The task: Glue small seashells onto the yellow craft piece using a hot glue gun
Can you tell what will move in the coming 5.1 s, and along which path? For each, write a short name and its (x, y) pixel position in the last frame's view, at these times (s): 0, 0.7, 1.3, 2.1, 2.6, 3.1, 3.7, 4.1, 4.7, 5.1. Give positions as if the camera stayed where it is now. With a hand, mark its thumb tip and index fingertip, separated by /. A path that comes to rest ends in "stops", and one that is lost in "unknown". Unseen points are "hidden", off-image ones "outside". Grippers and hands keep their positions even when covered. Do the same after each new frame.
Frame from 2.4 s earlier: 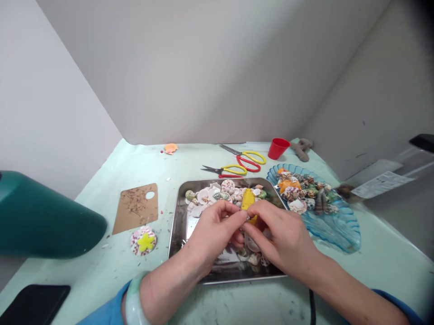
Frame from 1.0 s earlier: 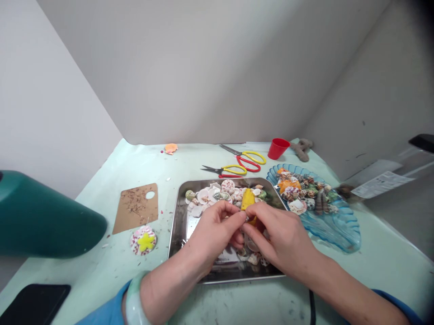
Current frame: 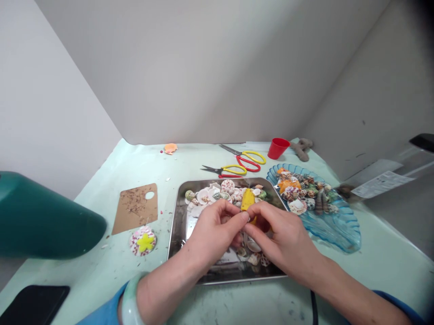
right hand: (247, 223)/(249, 223) (247, 222)/(248, 224) (251, 222)/(248, 218) (250, 223)/(247, 220) (247, 222)/(248, 214) (247, 222)/(247, 214) (249, 221)/(248, 215) (250, 222)/(246, 219) stops

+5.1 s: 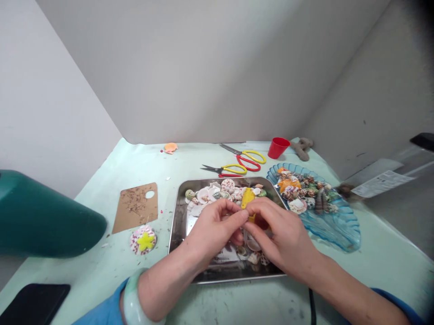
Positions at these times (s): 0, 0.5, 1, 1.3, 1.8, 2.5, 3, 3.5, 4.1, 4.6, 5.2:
small speckled seashell piece: (247, 216) (246, 216) (246, 216) (246, 216) (246, 216) (242, 214) (244, 214) (244, 214) (243, 214) (244, 214) (239, 210)
left hand: (253, 210)/(242, 216) (253, 210)/(242, 215) (252, 209)/(242, 214) (252, 210)/(241, 215) (252, 210)/(243, 215) (245, 205)/(243, 211) (248, 206)/(242, 210) (248, 208)/(242, 213) (243, 205)/(241, 211) (248, 206)/(243, 213) (252, 211)/(241, 211)
right hand: (249, 222)/(248, 220) (251, 222)/(249, 222) (249, 220)/(247, 219) (249, 221)/(247, 220) (250, 221)/(247, 220) (248, 221)/(247, 213) (250, 219)/(248, 213) (249, 221)/(248, 214) (252, 214)/(246, 210) stops

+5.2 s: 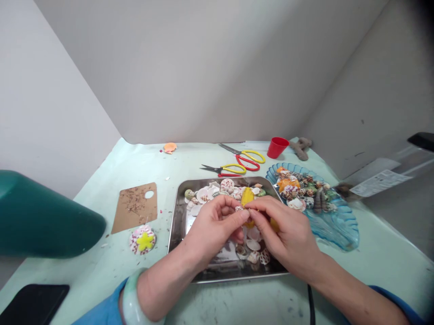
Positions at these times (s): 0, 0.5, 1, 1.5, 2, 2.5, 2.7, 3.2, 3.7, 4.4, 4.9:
small speckled seashell piece: (239, 209) (240, 210) (239, 209) (243, 213) (243, 212) (244, 212) stops
left hand: (253, 210)/(241, 210) (251, 211)/(241, 213) (251, 209)/(241, 212) (248, 205)/(244, 210) (248, 206)/(251, 209) (248, 205)/(253, 216) stops

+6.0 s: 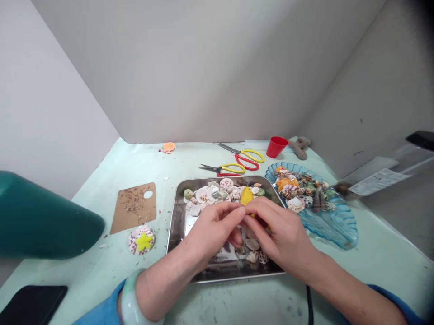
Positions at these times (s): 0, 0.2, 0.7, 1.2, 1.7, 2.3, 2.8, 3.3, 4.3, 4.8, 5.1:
left hand: (250, 208)/(252, 213) (249, 208)/(253, 213) (245, 207)/(250, 217) (246, 208)/(251, 216) (243, 208)/(251, 213) (244, 208)/(253, 218) (242, 211)/(251, 211) (244, 213)/(250, 211) (241, 215)/(252, 211) stops

